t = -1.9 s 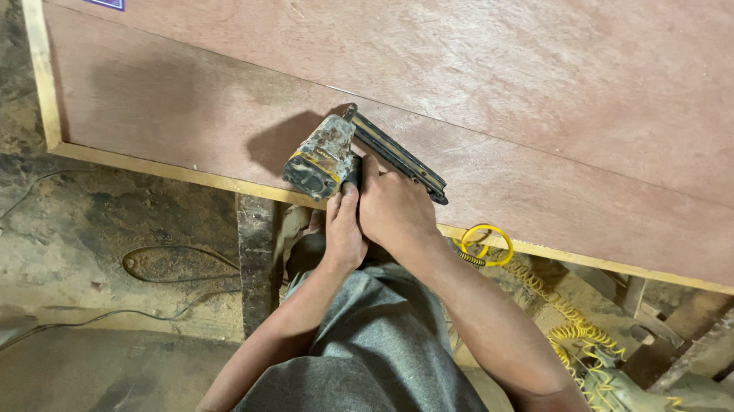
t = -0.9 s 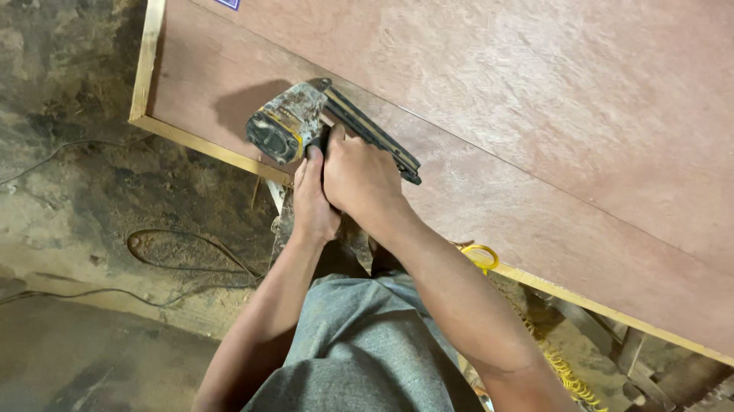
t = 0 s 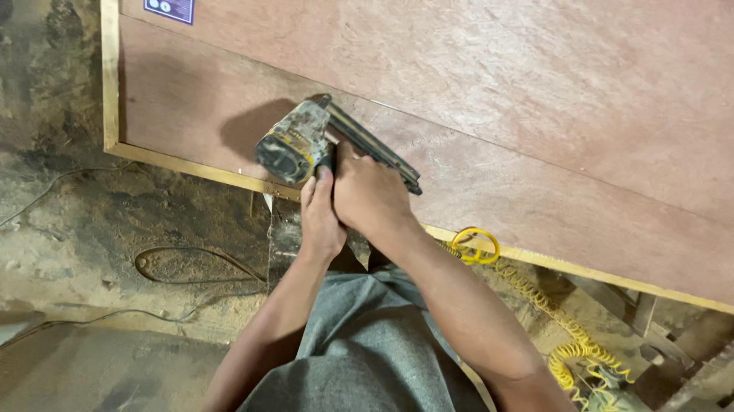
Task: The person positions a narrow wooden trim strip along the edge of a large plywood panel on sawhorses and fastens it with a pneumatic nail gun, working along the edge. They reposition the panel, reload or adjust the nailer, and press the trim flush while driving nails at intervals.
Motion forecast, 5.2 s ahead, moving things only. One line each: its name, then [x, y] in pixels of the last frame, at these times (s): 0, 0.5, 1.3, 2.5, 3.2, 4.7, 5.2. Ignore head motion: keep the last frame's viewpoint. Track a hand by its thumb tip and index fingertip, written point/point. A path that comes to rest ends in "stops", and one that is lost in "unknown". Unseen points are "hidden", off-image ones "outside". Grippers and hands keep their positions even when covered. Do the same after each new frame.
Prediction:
pneumatic nail gun: [315, 141] [327, 144] [419, 221] [499, 347] [508, 369] [571, 322] [573, 320]
left hand: [322, 168]/[335, 159] [338, 169]/[349, 163] [274, 196]/[242, 163] [319, 193]/[290, 168] [525, 267]/[568, 240] unknown
right hand: [332, 170]/[348, 153] [346, 175]/[360, 160] [411, 252]/[405, 228] [481, 349]/[484, 346] [499, 369]/[486, 373] [560, 322]/[551, 320] [566, 321]/[556, 320]

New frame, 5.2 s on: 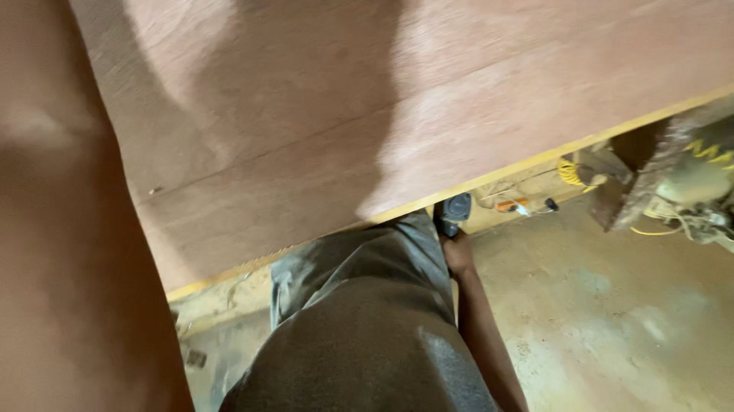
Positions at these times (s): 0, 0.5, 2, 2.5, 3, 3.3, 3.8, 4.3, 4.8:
pneumatic nail gun: [453, 214] [456, 210] [481, 229] [534, 234] [561, 242] [557, 236] [562, 161] [618, 145] outside
large plywood panel with wooden trim: [344, 103] [344, 103] [343, 119] [361, 90] [382, 114] stops
right hand: [438, 225]/[438, 220] [437, 222]/[437, 213] [459, 240]/[467, 233] [511, 235]/[520, 231] [533, 246]/[539, 240] [522, 235]/[528, 227] [530, 162]/[534, 144] [612, 160]/[612, 126] outside

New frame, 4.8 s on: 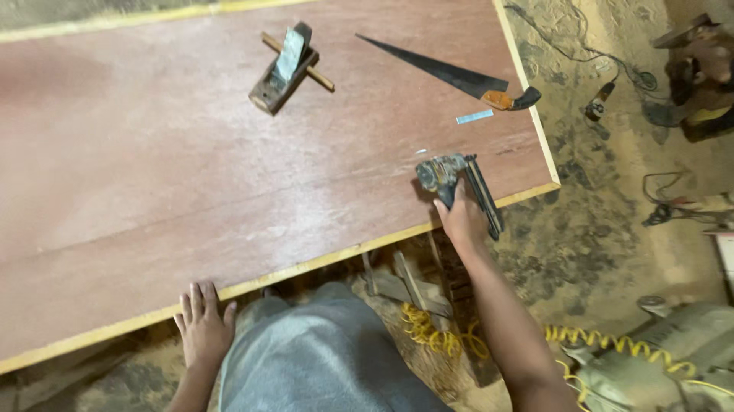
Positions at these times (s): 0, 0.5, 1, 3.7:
large plywood panel with wooden trim: [229, 160] [229, 160] [229, 160] [161, 243]
left hand: [236, 299]/[207, 274] [233, 303]/[210, 275] [274, 242]/[264, 210] unknown
right hand: [434, 200]/[464, 173] [422, 181]/[452, 162] [679, 250]/outside [210, 307]/[195, 313]

